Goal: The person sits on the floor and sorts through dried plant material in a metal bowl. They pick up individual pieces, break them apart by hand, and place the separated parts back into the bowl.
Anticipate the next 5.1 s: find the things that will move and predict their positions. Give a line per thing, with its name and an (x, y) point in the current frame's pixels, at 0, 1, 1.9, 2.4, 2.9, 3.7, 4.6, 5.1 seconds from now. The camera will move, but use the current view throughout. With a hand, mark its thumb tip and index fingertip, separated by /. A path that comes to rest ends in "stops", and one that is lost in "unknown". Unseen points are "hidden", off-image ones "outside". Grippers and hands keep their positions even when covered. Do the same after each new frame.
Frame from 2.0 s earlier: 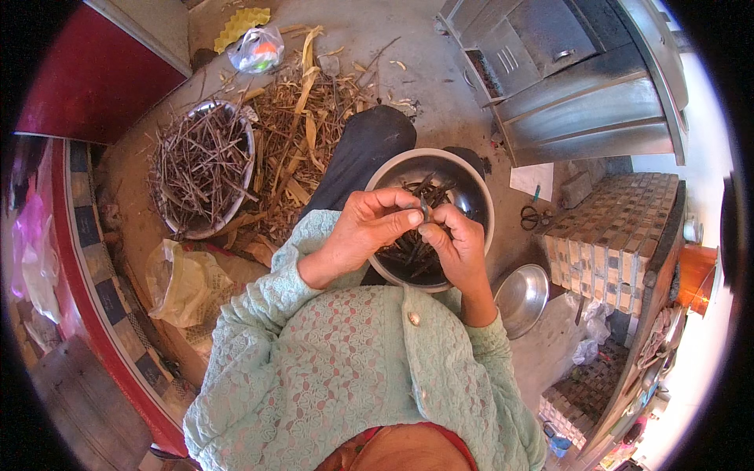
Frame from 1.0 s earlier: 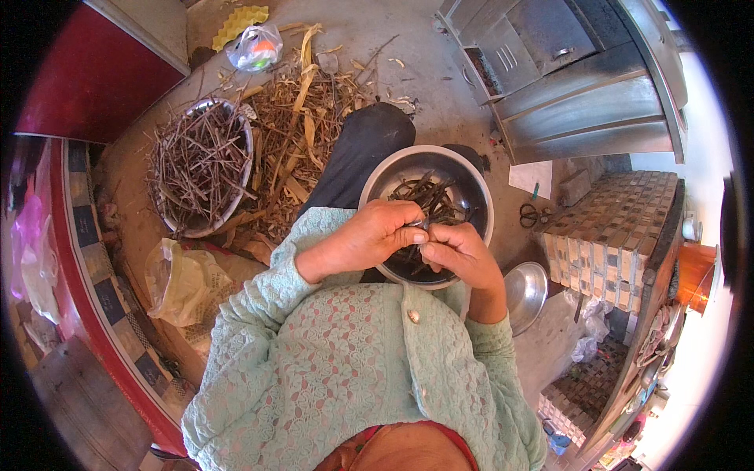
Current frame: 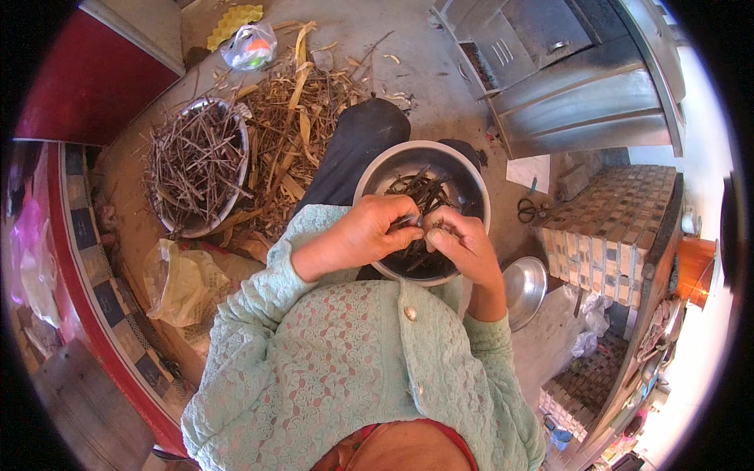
small dark dried pod: (419, 223) (420, 229) (440, 216) (426, 225) (427, 237) (433, 226) stops
left hand: (417, 232)/(411, 222) (408, 242)/(403, 232) (419, 225)/(415, 218) (424, 241)/(420, 235) (423, 245)/(422, 232) (417, 228)/(420, 219) (424, 233)/(424, 224) (424, 229)/(422, 219)
right hand: (429, 234)/(429, 235) (416, 236)/(423, 237) (446, 214)/(439, 227) (427, 226)/(432, 234) (433, 240)/(438, 254) (445, 237)/(441, 245) (435, 228)/(435, 228) (440, 219)/(432, 222)

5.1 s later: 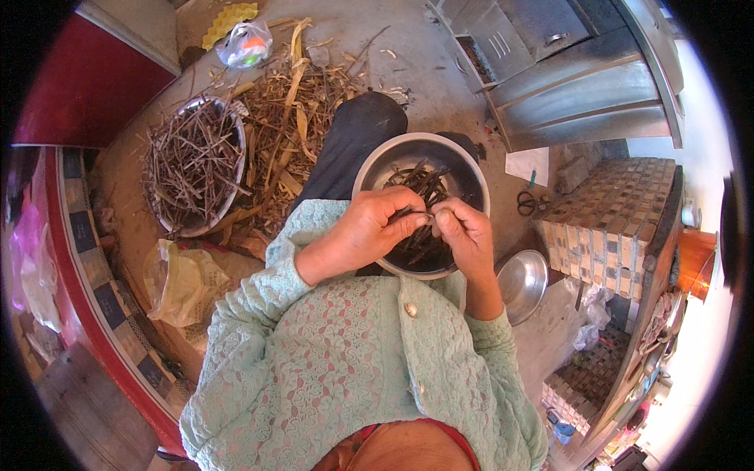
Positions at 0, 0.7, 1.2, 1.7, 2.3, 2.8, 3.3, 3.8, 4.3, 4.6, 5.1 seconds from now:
small dark dried pod: (430, 214) (435, 209) (455, 201) (428, 209) (422, 209) (431, 212) (445, 217) (442, 222) (425, 212) (415, 210) hidden
left hand: (424, 222)/(421, 212) (423, 216)/(427, 218) (404, 215)/(415, 215) (423, 215)/(424, 203) (421, 211)/(423, 209) (384, 188)/(382, 184) (264, 168)/(266, 154) (351, 174)/(346, 163) (419, 222)/(413, 216) (401, 215)/(394, 214) (318, 168)/(323, 146)
right hand: (440, 212)/(432, 215) (448, 211)/(425, 195) (462, 202)/(441, 200) (431, 216)/(419, 211) (425, 222)/(422, 220) (428, 216)/(421, 204) (465, 193)/(444, 169) (465, 193)/(445, 161) (434, 205)/(419, 185) (445, 214)/(434, 203) (420, 218)/(418, 199)

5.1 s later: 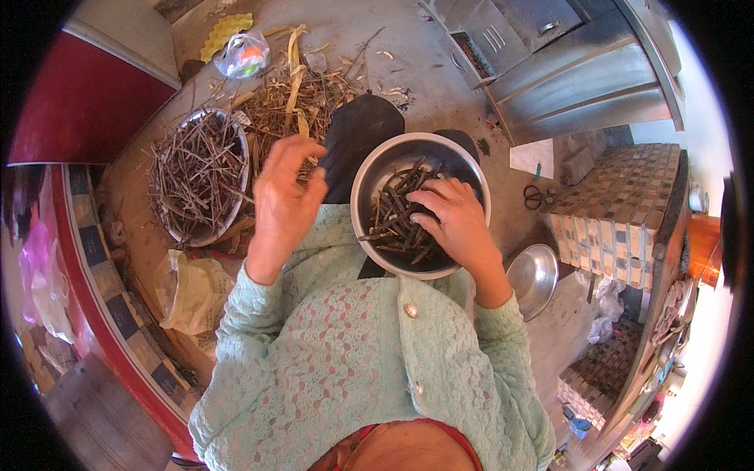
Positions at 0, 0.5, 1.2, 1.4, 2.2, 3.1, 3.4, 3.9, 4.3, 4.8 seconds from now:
small dark dried pod: hidden (407, 195) (434, 204) (431, 206) (428, 205) (425, 202) (434, 204) (433, 207) (429, 202) (427, 202)
left hand: (316, 173)/(319, 151) (396, 200)/(398, 187) (424, 218)/(419, 206) (425, 218)/(419, 207) (425, 216)/(414, 213) (420, 213)/(412, 211) (425, 217)/(418, 216) (428, 223)/(419, 226) (426, 220)/(421, 223) (421, 216)/(415, 218)
right hand: (422, 217)/(418, 199) (421, 211)/(419, 201) (439, 208)/(444, 197) (436, 207)/(441, 198) (430, 203)/(437, 204) (425, 204)/(437, 208) (429, 212)/(433, 210) (427, 217)/(437, 225) (424, 211)/(434, 222) (427, 209)/(431, 212)

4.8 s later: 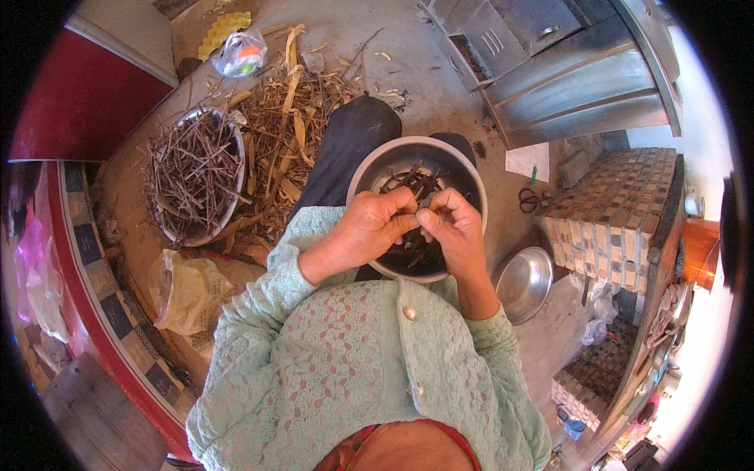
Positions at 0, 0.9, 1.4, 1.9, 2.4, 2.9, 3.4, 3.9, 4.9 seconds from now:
left hand: (417, 219)/(411, 221) (416, 213)/(412, 215) (417, 212)/(409, 217) (413, 209)/(406, 211) (411, 212)/(401, 209) (408, 205)/(403, 202) (414, 204)/(409, 206) (412, 203)/(410, 206) (393, 180)/(404, 184)
right hand: (423, 212)/(428, 215) (418, 207)/(427, 214) (419, 209)/(427, 213) (420, 205)/(427, 210) (423, 209)/(425, 214) (430, 214)/(429, 216) (429, 211)/(428, 207) (427, 209)/(423, 208) (443, 205)/(444, 199)

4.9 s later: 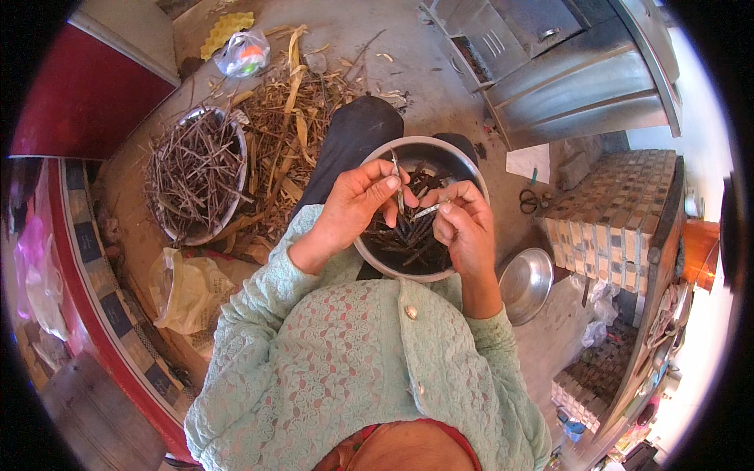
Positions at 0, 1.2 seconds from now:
small dark dried pod: (426, 211) (430, 190)
left hand: (396, 178)/(406, 182) (412, 207)/(419, 200)

